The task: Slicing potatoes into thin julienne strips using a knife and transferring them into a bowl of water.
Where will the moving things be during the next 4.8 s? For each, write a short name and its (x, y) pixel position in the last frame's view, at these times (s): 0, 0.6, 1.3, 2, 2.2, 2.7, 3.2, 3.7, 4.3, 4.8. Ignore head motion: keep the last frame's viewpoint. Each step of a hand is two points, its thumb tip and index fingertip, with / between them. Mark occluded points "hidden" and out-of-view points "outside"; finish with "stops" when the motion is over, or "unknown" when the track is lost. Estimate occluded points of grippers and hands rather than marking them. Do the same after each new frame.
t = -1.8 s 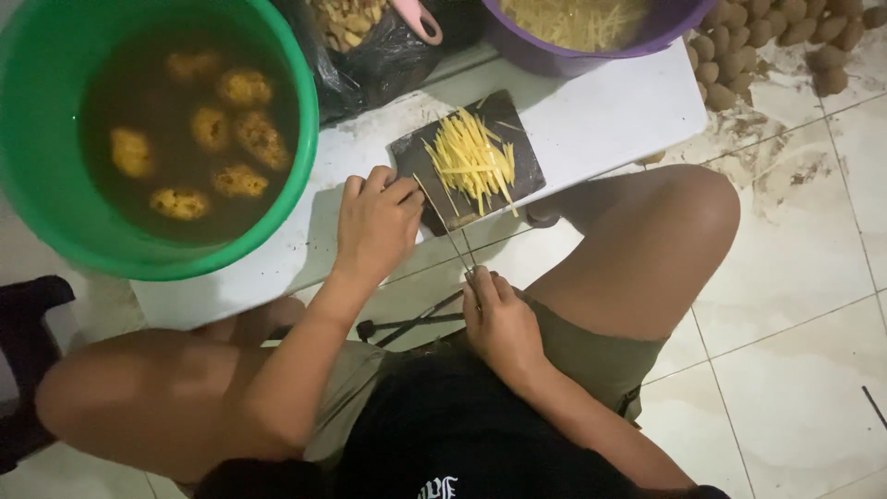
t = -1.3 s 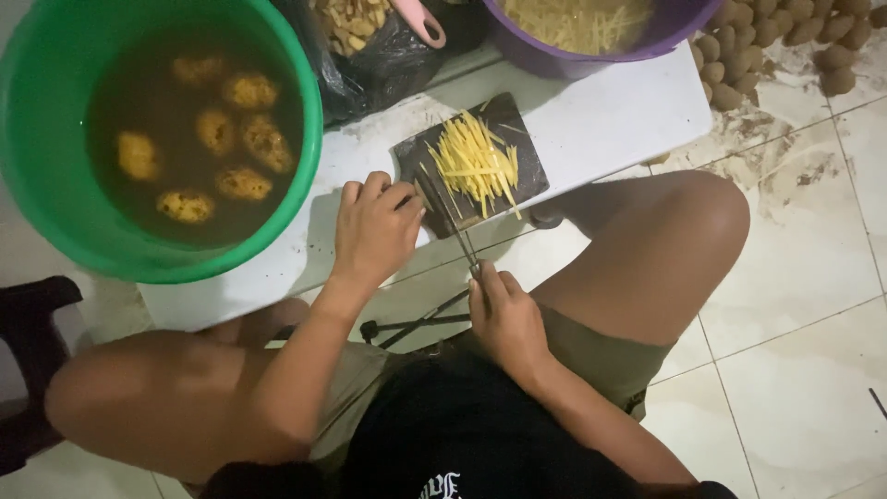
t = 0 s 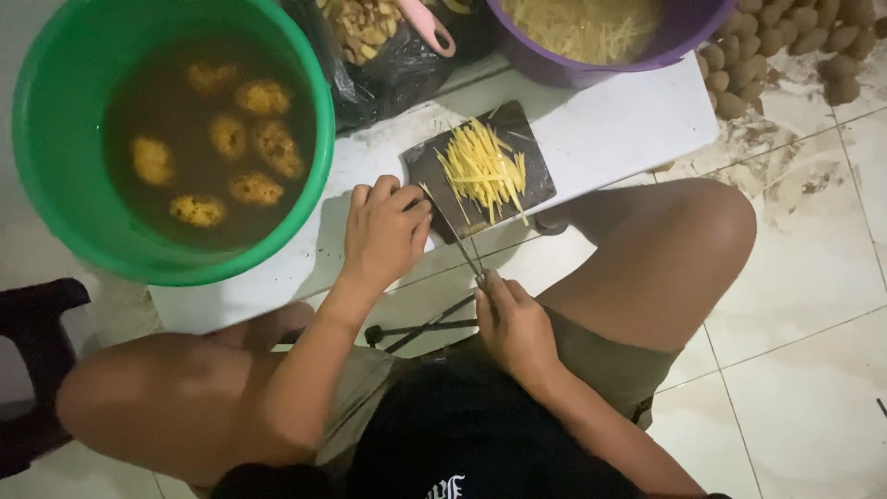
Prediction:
kitchen knife with dark handle: (466, 255) (486, 249) (486, 249) (491, 240) (542, 227) (621, 191) (614, 192) (610, 193) stops
left hand: (429, 211)/(430, 206) (461, 236)/(451, 206) (448, 203)/(447, 159) (439, 190)/(434, 153) (466, 204)/(469, 177) (530, 189)/(524, 171) (534, 185)/(523, 167) (532, 194)/(519, 173) (521, 183)/(520, 173) (526, 173)/(532, 167)
right hand: (479, 296)/(487, 274) (495, 283)/(503, 258) (496, 286)/(500, 260) (508, 282)/(505, 261) (554, 266)/(550, 244) (626, 240)/(626, 218) (626, 239)/(620, 218) (620, 241)/(616, 219) (614, 242)/(614, 220) (611, 241)/(611, 218)

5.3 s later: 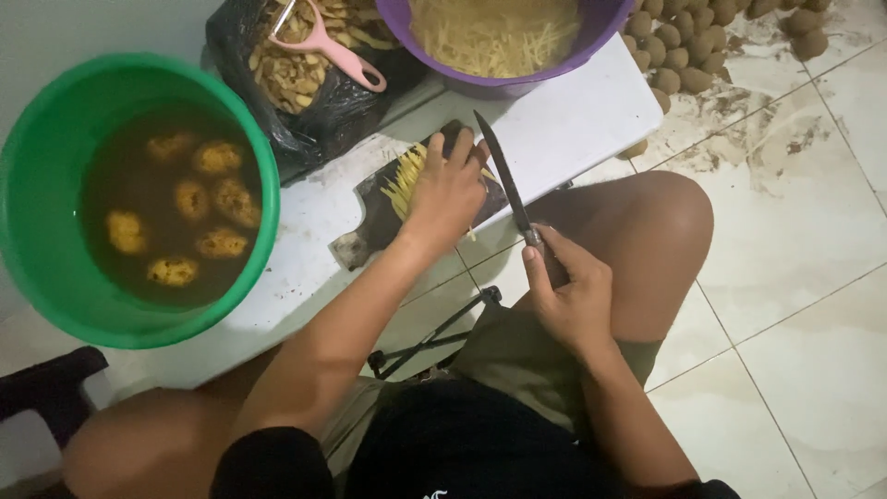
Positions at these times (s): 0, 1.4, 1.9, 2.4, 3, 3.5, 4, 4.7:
kitchen knife with dark handle: (516, 202) (416, 270) (420, 258) (428, 260) (432, 254) (424, 261) (440, 254) (421, 258)
small yellow potato slice: hidden (336, 212) (344, 215) (345, 217) (345, 217) (356, 211) (365, 217) (364, 216)
left hand: (463, 184)/(469, 176) (319, 214)/(334, 206) (331, 214)/(341, 209) (333, 215)/(343, 213) (332, 215)/(341, 212) (353, 213)/(349, 209) (366, 231)/(360, 217) (366, 229)/(363, 221)
right hand: (529, 246)/(531, 224) (428, 298)/(430, 278) (436, 286)/(440, 266) (440, 286)/(443, 266) (443, 285)/(450, 264) (442, 291)/(446, 270) (461, 283)/(450, 272) (438, 294)/(438, 266)

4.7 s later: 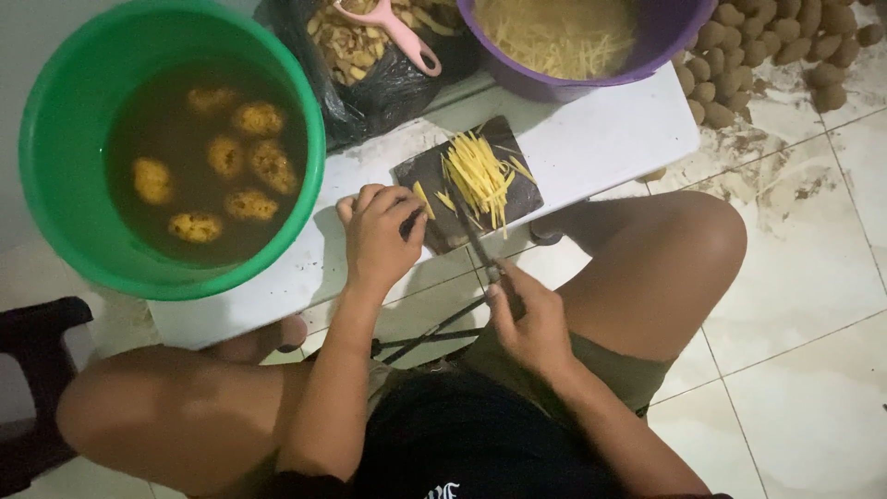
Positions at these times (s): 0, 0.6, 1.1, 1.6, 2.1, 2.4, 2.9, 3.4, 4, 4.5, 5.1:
kitchen knife with dark handle: (480, 249) (486, 249) (458, 248) (450, 253) (448, 249) (452, 252) (459, 251) (455, 255) (471, 260) (456, 254) (457, 254)
right hand: (494, 287)/(494, 259) (499, 286)/(499, 258) (473, 293)/(468, 262) (462, 301)/(455, 263) (460, 296)/(454, 260) (464, 300)/(457, 267) (473, 299)/(463, 269) (470, 305)/(458, 266) (483, 307)/(473, 273) (472, 301)/(461, 261) (472, 301)/(461, 264)

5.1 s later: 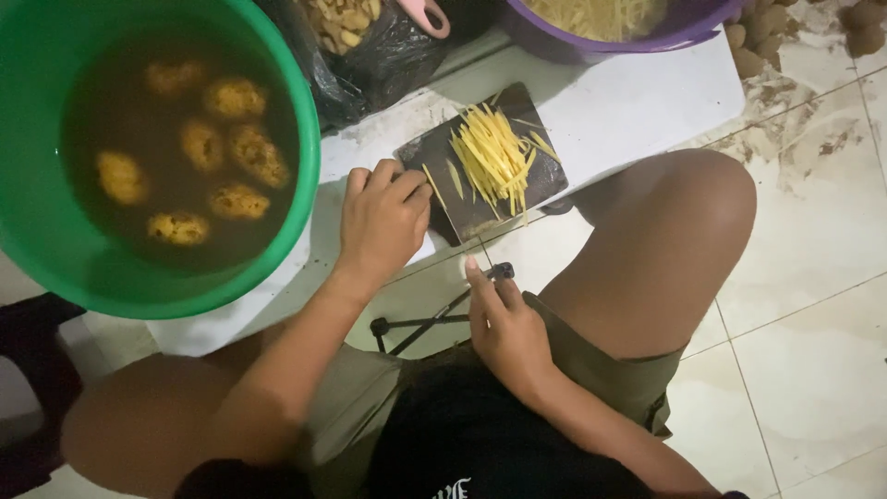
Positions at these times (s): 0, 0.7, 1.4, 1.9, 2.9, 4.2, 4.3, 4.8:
kitchen knife with dark handle: (463, 248) (464, 251) (484, 252) (463, 251) (464, 247) (464, 251) (470, 260) (492, 248)
right hand: (480, 299)/(468, 260) (481, 299)/(467, 261) (496, 300)/(484, 267) (480, 300)/(467, 265) (478, 292)/(465, 257) (481, 297)/(466, 266) (487, 305)/(471, 275) (505, 289)/(507, 255)

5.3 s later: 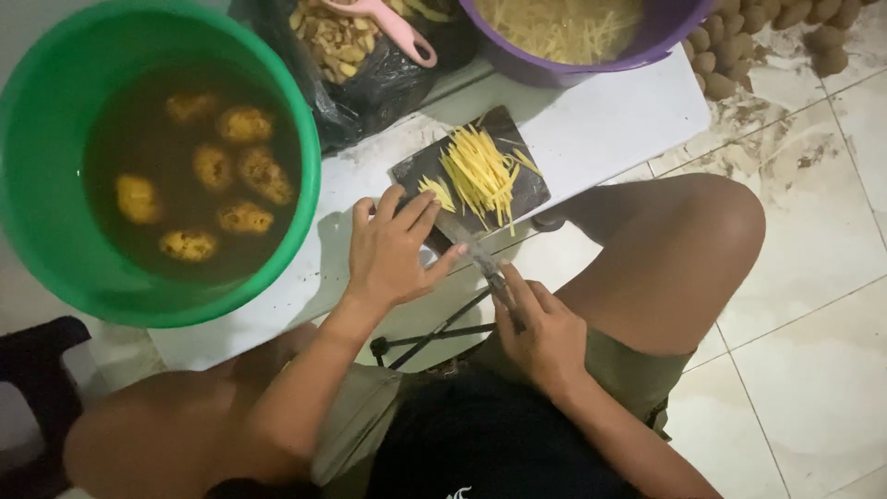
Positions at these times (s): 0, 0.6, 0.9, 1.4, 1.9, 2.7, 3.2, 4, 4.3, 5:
kitchen knife with dark handle: (484, 263) (587, 216) (577, 214) (576, 218) (574, 210) (556, 236) (545, 233) (552, 228) stops
left hand: (464, 244)/(438, 204) (513, 202)/(508, 166) (484, 212)/(474, 180) (445, 226)/(448, 201) (426, 224)/(419, 187) (439, 230)/(435, 200) (443, 217)/(441, 194) (465, 180)/(468, 178) (466, 163)/(465, 155) (436, 148)/(441, 145)
right hand: (501, 299)/(501, 261) (598, 267)/(605, 227) (590, 260)/(598, 220) (589, 257)/(596, 220) (580, 259)/(589, 226) (567, 277)/(569, 246) (557, 271)/(558, 240) (562, 264)/(564, 236) stops

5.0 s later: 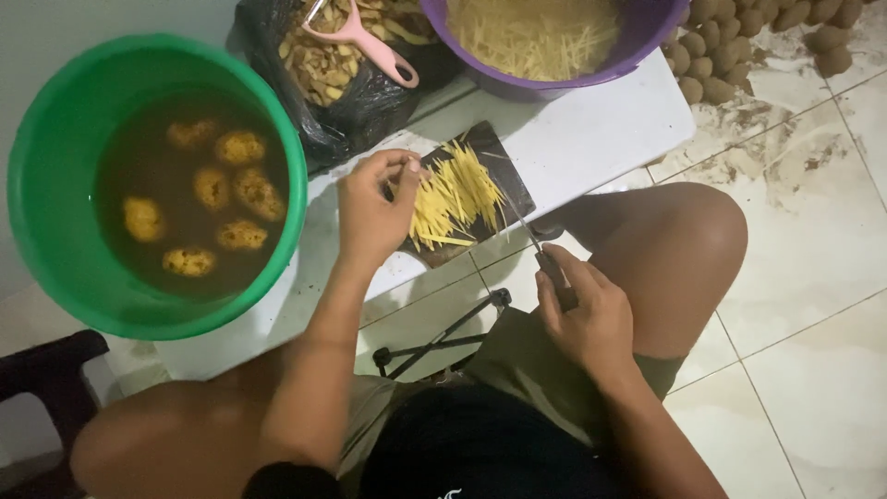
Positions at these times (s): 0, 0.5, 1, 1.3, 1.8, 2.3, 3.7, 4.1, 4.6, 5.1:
kitchen knife with dark handle: (531, 234) (532, 236) (558, 227) (568, 224) (575, 225) (576, 220) (508, 157) hidden hidden hidden
small dark cutting board: (462, 193) (462, 193) (462, 193) (465, 197) (465, 200) (448, 208) (390, 71) (392, 63) (414, 40) outside
pile of yellow potato strips: (452, 194) (452, 194) (452, 194) (456, 203) (460, 206) (438, 215) (382, 65) (381, 47) (414, 22) outside
left hand: (415, 167)/(421, 164) (434, 180)/(431, 177) (394, 255)/(367, 189) (396, 259)/(386, 196) (406, 260)/(375, 185) (382, 277)/(344, 202) (308, 174)/(213, 61) (304, 178)/(209, 53) (331, 158)/(239, 23) (371, 71)/outside
right hand: (545, 275)/(545, 246) (543, 277)/(545, 247) (571, 270)/(577, 243) (581, 269)/(584, 244) (587, 268)/(590, 242) (592, 263)/(594, 237) (532, 176)/(533, 160) (453, 138)/(457, 132) (447, 140)/(442, 125) (493, 172)/(492, 170)

